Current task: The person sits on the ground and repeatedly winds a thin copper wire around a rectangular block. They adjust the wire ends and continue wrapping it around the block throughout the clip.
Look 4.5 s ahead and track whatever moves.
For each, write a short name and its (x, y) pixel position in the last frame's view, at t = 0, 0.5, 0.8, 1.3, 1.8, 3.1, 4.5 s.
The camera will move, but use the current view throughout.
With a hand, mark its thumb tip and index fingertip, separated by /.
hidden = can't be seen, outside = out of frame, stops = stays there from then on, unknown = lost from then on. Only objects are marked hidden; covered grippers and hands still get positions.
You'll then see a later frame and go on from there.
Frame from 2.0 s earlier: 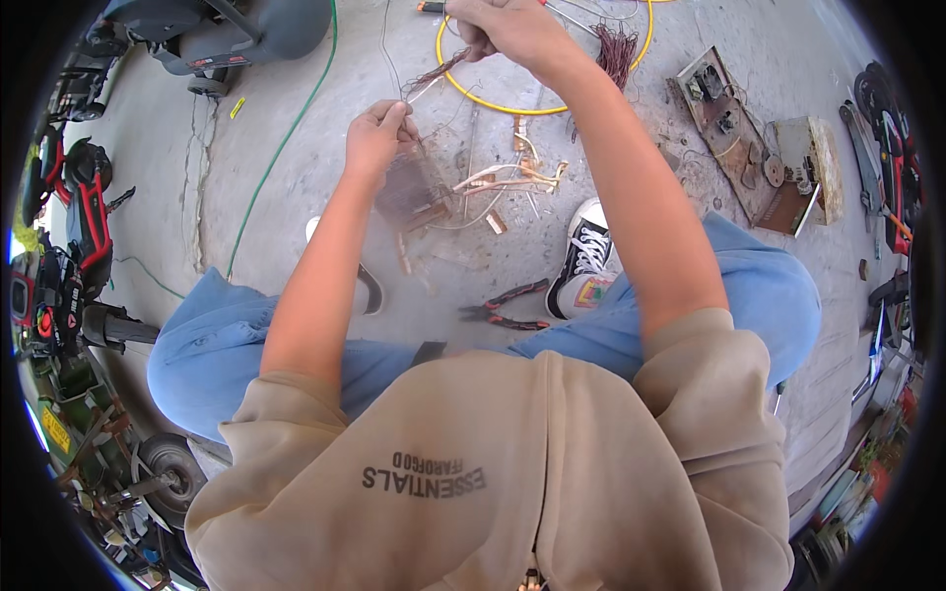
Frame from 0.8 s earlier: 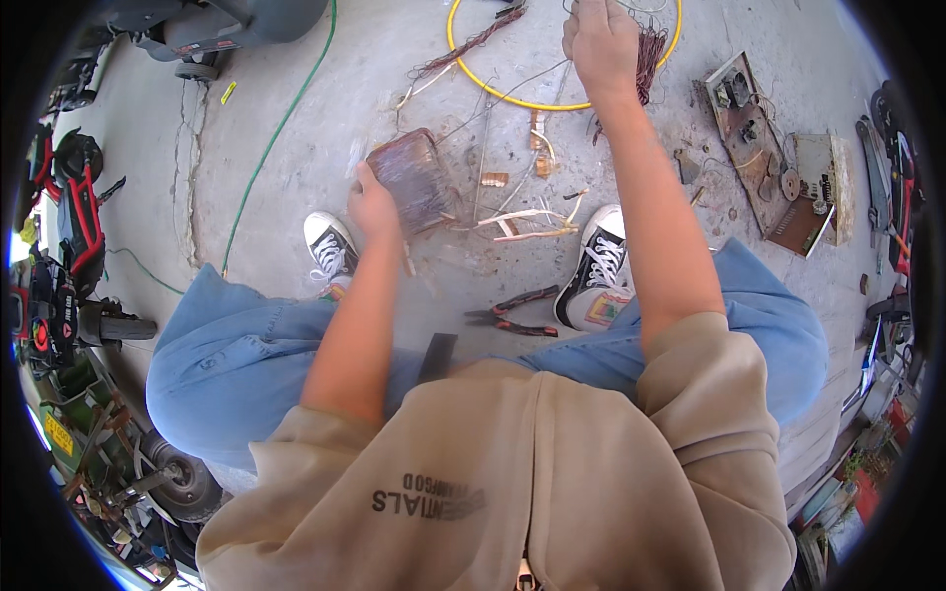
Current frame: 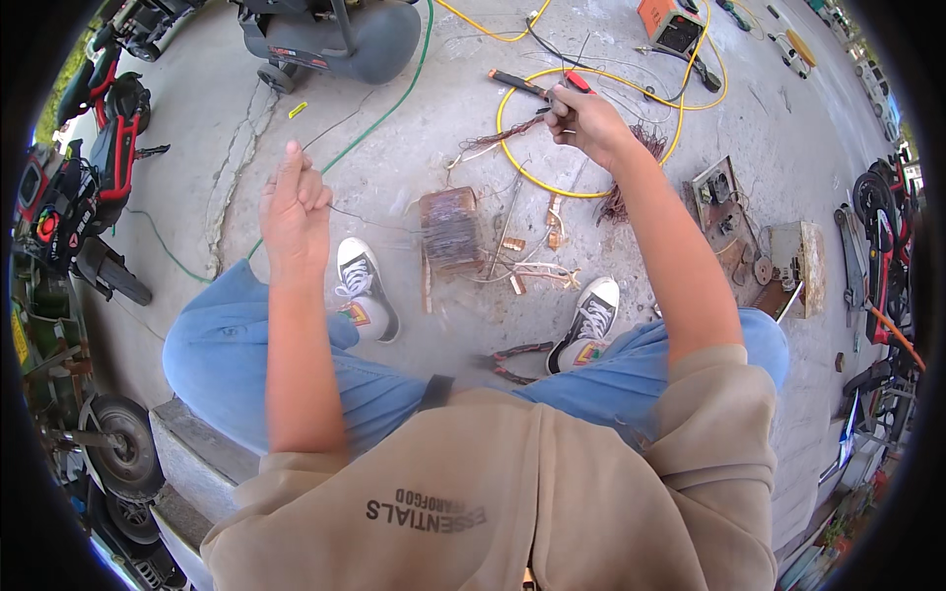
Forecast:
thin copper wire: (429, 95) (469, 108) (480, 47) (460, 117) (493, 154) (452, 108) (338, 157)
left hand: (292, 147)/(304, 162) (317, 163)/(315, 177) (342, 145)/(352, 150) (324, 180)/(320, 180) (506, 199)/(493, 143) (394, 112)/(387, 119) outside/(293, 10)
right hand: (557, 88)/(561, 112) (644, 138)/(654, 162) (590, 159)/(599, 157) (616, 102)/(650, 135) (493, 119)/(538, 195) (524, 137)/(531, 138) (329, 143)/(336, 159)

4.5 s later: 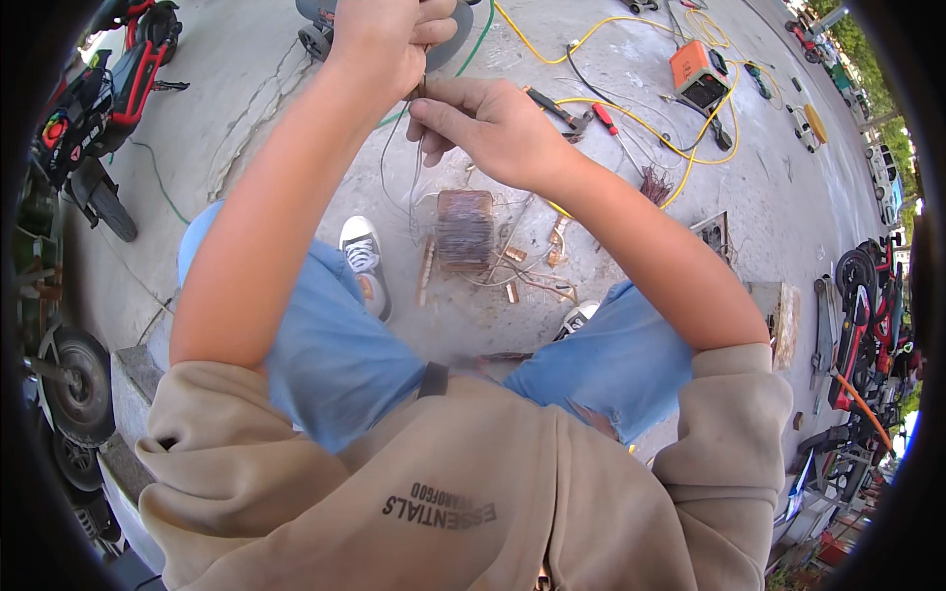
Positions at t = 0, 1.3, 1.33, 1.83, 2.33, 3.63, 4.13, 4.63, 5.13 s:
thin copper wire: (414, 126) (469, 104) (465, 104) (464, 105) (506, 158) (445, 170) (438, 171) (429, 168) (369, 227)
left hand: outside (486, 117)/(483, 120) (482, 114)/(480, 118) (468, 114)/(475, 117) (500, 161)/(499, 167) (445, 210)/(443, 201) (435, 224)/(436, 216) (428, 222)/(427, 215) (420, 235)/(418, 232)
right hand: (413, 109)/(408, 126) (488, 115)/(498, 103) (481, 120)/(491, 109) (474, 127)/(468, 135) (531, 159)/(517, 155) (457, 146)/(475, 150) (447, 140)/(464, 149) (432, 135)/(452, 144) (498, 230)/(495, 234)

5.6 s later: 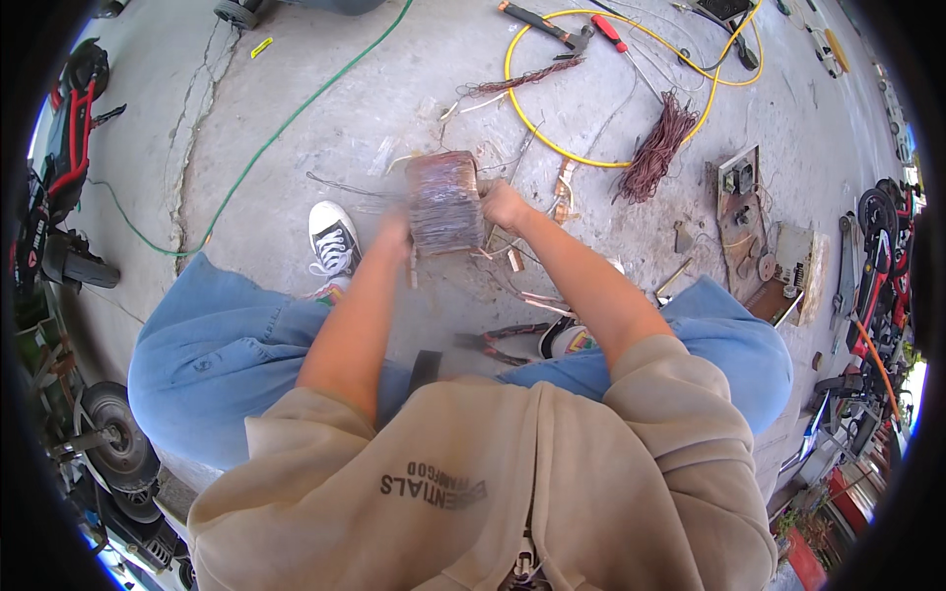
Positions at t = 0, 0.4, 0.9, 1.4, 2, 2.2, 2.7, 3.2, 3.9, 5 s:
thin copper wire: (362, 191) (375, 186) (490, 187) (485, 184) (551, 175) (476, 131) (374, 115) (396, 108) (312, 159) (372, 170)
left hand: (414, 201)/(426, 200) (416, 201)/(429, 201) (407, 189)/(412, 196) (421, 175)/(414, 186) (427, 159)/(395, 162) (457, 134)/(486, 153) (365, 123)/(377, 168) (380, 126)/(395, 157) (367, 190)/(370, 195) (415, 206)/(426, 205)
right hand: (458, 207)/(454, 202) (463, 205)/(457, 201) (490, 204)/(490, 203) (491, 195)/(491, 195) (589, 152)/(591, 145) (500, 143)/(509, 131) (348, 87)/(371, 80) (381, 49)/(380, 56) (355, 81)/(364, 92) (462, 212)/(455, 205)

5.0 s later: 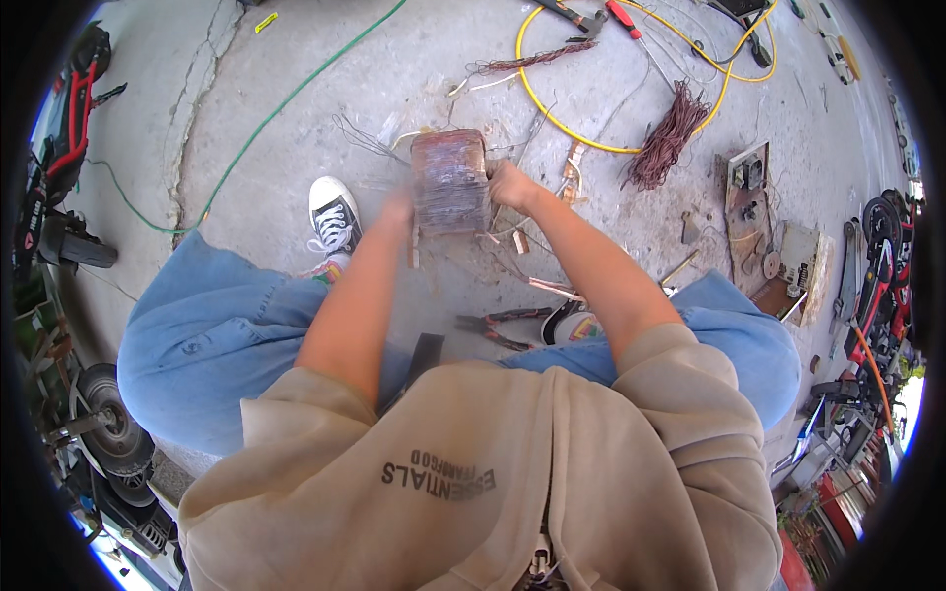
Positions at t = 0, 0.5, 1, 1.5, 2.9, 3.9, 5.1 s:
thin copper wire: (377, 146) (390, 156) (533, 159) (459, 109) (484, 140) (487, 149) (301, 157)
left hand: (419, 184)/(430, 184) (428, 173)/(441, 178) (401, 158)/(405, 167) (433, 93)/(455, 144) (460, 109)/(451, 153) (482, 122)/(446, 169) (310, 153)/(350, 152)
right hand: (468, 192)/(461, 184) (477, 184)/(469, 176) (572, 153)/(564, 147) (484, 151)/(446, 98) (492, 129)/(513, 140) (511, 169)/(523, 133) (527, 146)/(530, 157)

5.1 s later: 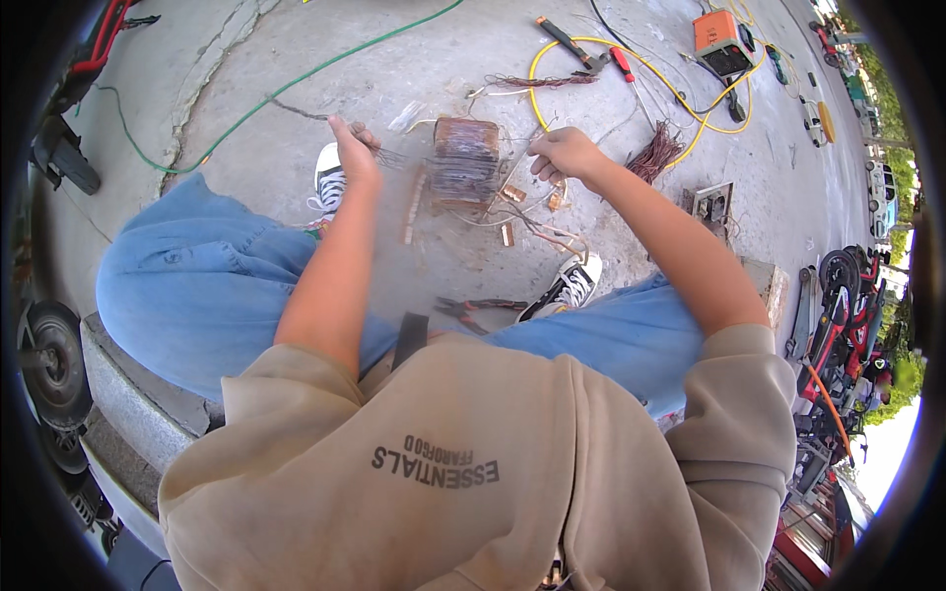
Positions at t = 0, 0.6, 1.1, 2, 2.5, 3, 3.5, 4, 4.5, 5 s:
rectangular wire-wound transformer block: (464, 164) (464, 164) (460, 167) (448, 168) (440, 166) (432, 166) (447, 176) (447, 172) (446, 175) (451, 165)
thin copper wire: (322, 118) (320, 170) (350, 157) (367, 148) (369, 148) (366, 150) (380, 164) (384, 160) (382, 161) (490, 166)
left hand: (332, 116)/(367, 126) (388, 155)/(391, 155) (417, 176)/(409, 180) (415, 163)/(429, 168) (417, 158)/(427, 163) (416, 157)/(426, 162) (420, 175)/(429, 178) (416, 170)/(424, 173) (404, 159)/(416, 170) (429, 137)/(434, 154)
right hand: (531, 146)/(530, 157) (484, 168)/(475, 169) (472, 175)/(465, 171) (458, 183)/(458, 180) (454, 181)/(447, 175) (456, 177)/(454, 182) (460, 178)/(457, 179) (466, 175)/(463, 178) (472, 178)/(471, 181) (479, 157)/(489, 164)

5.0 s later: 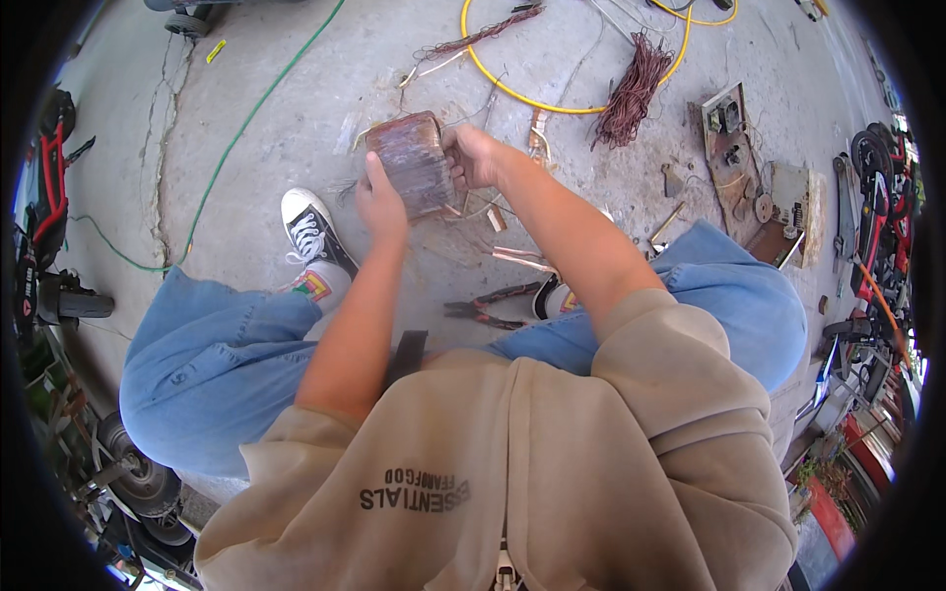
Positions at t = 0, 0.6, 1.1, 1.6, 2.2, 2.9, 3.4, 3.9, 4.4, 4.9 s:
thin copper wire: (454, 151) (447, 144) (482, 118) (570, 52) (327, 48) (432, 82) (377, 131) (379, 108) (381, 166) (467, 151)
left hand: (370, 153)/(389, 161) (364, 143)/(384, 164) (364, 120)/(380, 147) (372, 124)/(385, 150) (301, 78)/(256, 51) (430, 107)/(425, 101) (349, 124)/(354, 156) (334, 148)/(342, 153) (369, 178)/(366, 179) (394, 176)/(395, 173)
right hand: (439, 145)/(451, 149) (435, 133)/(444, 150) (518, 119)/(517, 133) (632, 74)/(632, 93) outside/(368, 13) (460, 82)/(471, 37) (416, 152)/(430, 109) (427, 71)/(431, 101) (462, 146)/(458, 147) (450, 170)/(443, 166)

